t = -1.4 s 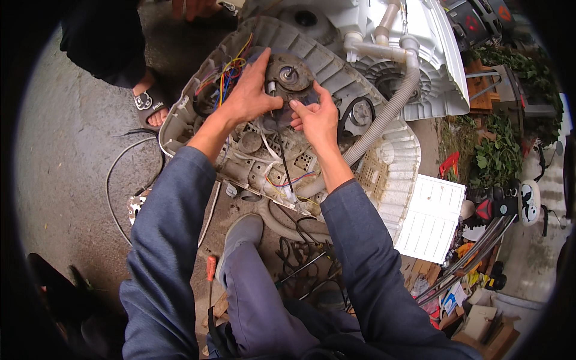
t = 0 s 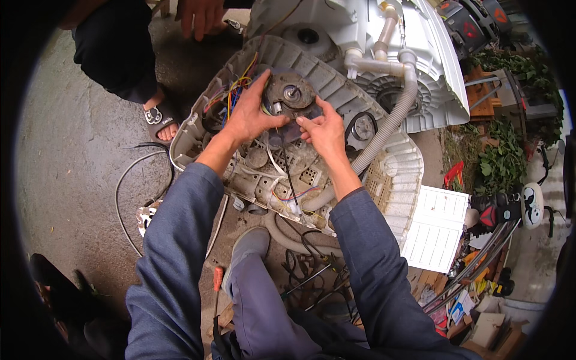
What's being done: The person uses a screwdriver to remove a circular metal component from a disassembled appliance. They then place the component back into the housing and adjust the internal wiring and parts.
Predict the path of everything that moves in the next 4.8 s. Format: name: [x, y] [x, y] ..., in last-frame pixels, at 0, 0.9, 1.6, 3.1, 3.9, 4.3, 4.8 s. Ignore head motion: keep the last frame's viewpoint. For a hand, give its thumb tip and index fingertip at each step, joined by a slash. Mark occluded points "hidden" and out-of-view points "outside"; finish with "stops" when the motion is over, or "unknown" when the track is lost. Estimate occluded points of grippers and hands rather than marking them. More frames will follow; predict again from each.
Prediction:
left hand: [285, 119]/[266, 70] [284, 120]/[281, 85] [288, 122]/[274, 95] [287, 110]/[276, 89] [288, 112]/[282, 85] [288, 114]/[281, 87] [291, 112]/[278, 83]
right hand: [299, 120]/[316, 101] [298, 121]/[315, 101] [298, 120]/[315, 102] [284, 272]/[284, 268] [271, 304]/[269, 300] [311, 271]/[308, 261] [333, 269]/[333, 257]

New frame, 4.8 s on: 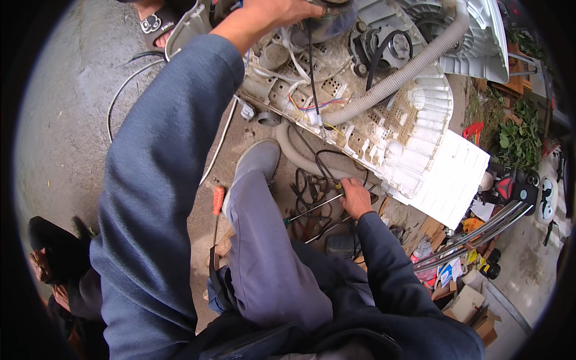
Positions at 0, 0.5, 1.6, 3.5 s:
long screwdriver with black and yellow handle: [333, 180] [367, 209] [471, 17] hidden
right hand: [343, 198]/[345, 184] [377, 223]/[380, 213] [523, 46]/[535, 52] outside

